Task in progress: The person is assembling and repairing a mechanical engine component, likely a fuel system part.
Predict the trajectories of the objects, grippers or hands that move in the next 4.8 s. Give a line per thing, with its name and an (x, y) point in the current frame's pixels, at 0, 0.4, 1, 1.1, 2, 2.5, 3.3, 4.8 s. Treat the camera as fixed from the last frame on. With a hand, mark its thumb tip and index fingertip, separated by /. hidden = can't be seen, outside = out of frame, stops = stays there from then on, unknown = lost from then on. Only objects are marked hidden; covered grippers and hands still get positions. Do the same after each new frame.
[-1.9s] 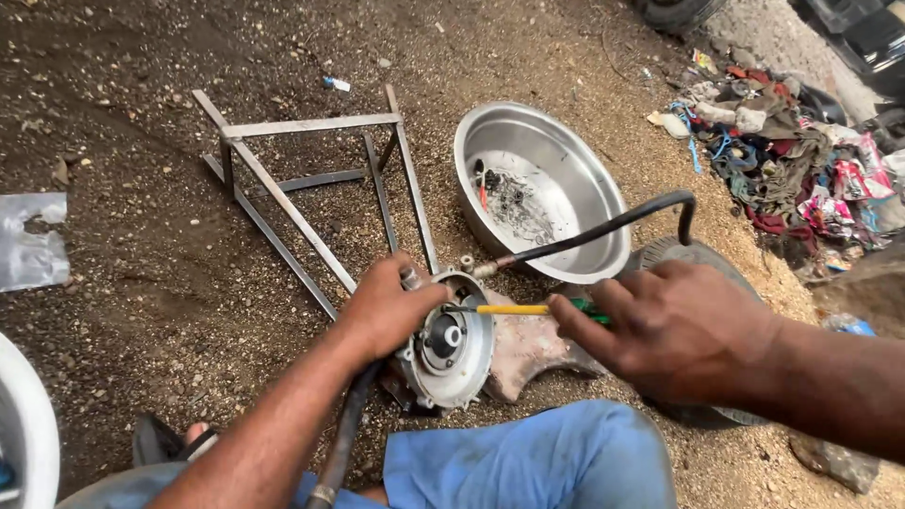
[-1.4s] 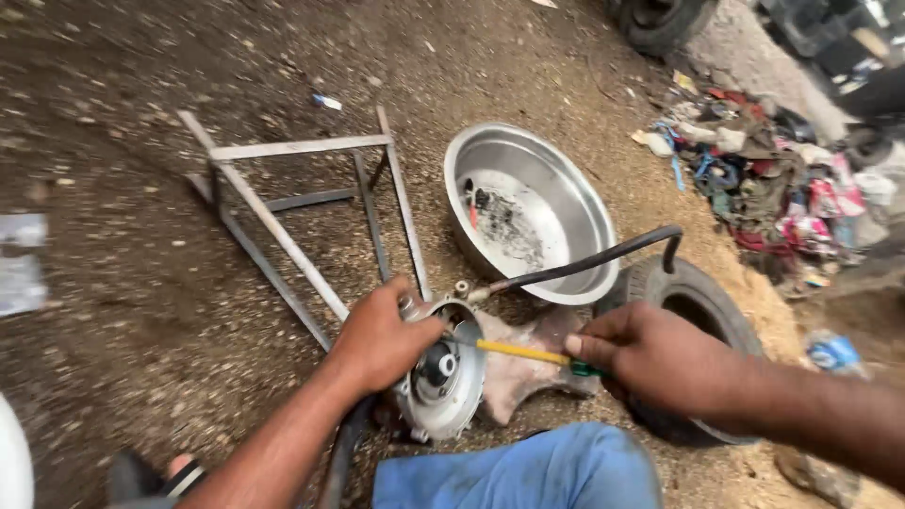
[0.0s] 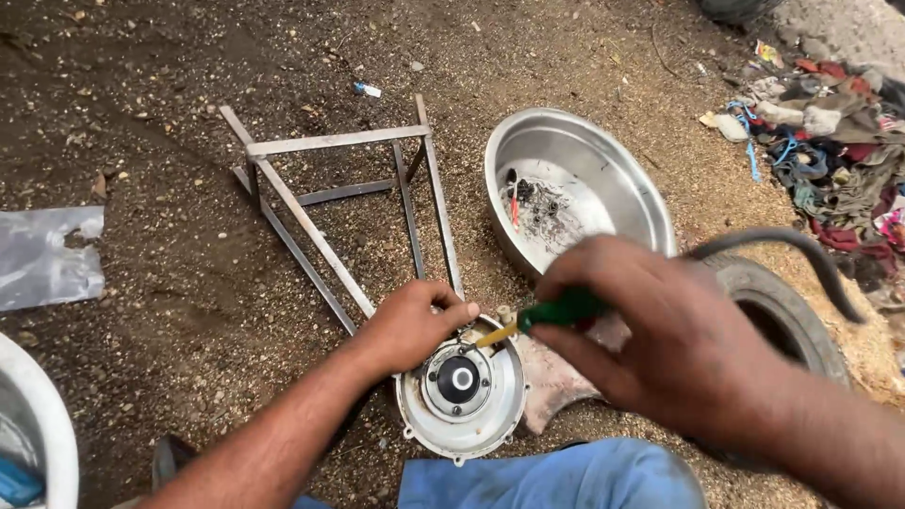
green-handled screwdriver with yellow shaft: (520, 324) (545, 353) (540, 340) (550, 338) hidden hidden hidden (520, 333)
round metal engine component with hoses: (460, 385) (466, 392) (469, 387) (490, 393) stops
left hand: (480, 314)/(462, 322) (497, 328)/(474, 332) (487, 293)/(483, 285) (507, 321)/(517, 285) (625, 463)/(616, 422) (680, 280)/(677, 277) (595, 348)/(564, 314) (641, 292)/(605, 325)
right hand: (541, 339)/(551, 299) (585, 388)/(582, 315) (638, 292)/(620, 351) (631, 300)/(622, 351) (612, 299)/(623, 355) (862, 213)/(794, 322) (554, 331)/(580, 313) (656, 355)/(636, 317)

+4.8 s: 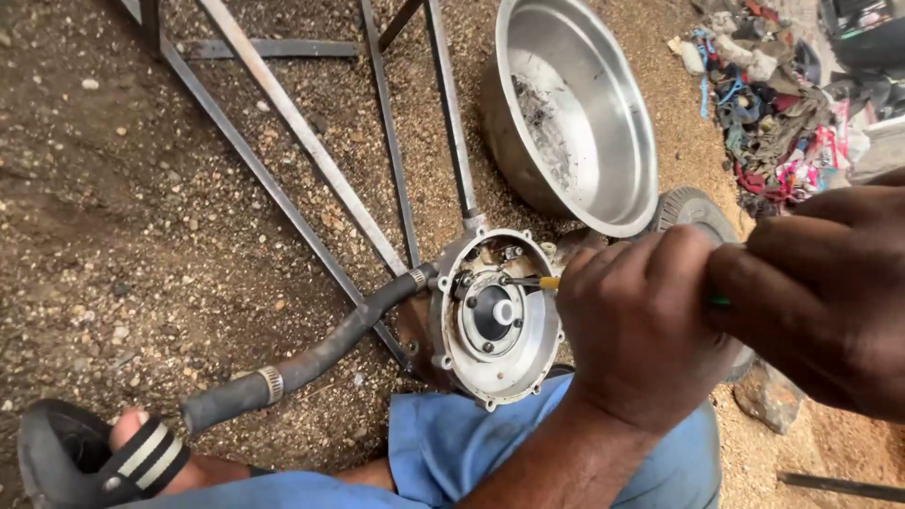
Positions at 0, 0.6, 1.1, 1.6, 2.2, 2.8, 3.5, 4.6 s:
green-handled screwdriver with yellow shaft: (553, 283) (555, 314) (697, 500) (679, 498) (547, 433) (755, 446) (734, 466) (706, 454)
left hand: (762, 253)/(692, 287) (731, 329)/(723, 295) outside/(708, 486) (748, 500)/(710, 476) (748, 446)/(700, 462) (771, 472)/(735, 444) (741, 491)/(739, 446) (726, 479)/(728, 432)
right hand: (721, 323)/(709, 278) (721, 339)/(755, 330) outside/(718, 489) outside/(721, 436) outside/(719, 446) (718, 488)/(719, 428) outside/(756, 453) (791, 504)/(737, 433)

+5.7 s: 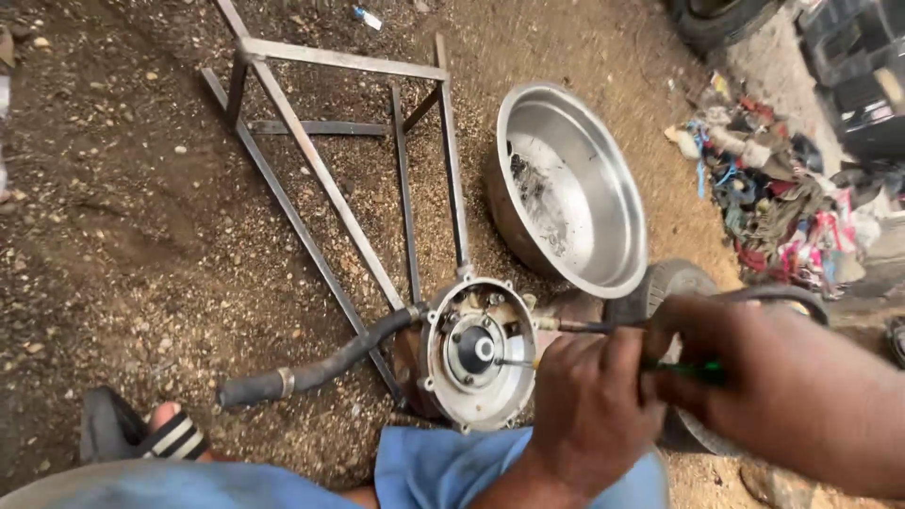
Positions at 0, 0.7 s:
left hand: (664, 370)/(642, 343) (637, 354)/(633, 360)
right hand: (672, 380)/(681, 355) (730, 406)/(655, 359)

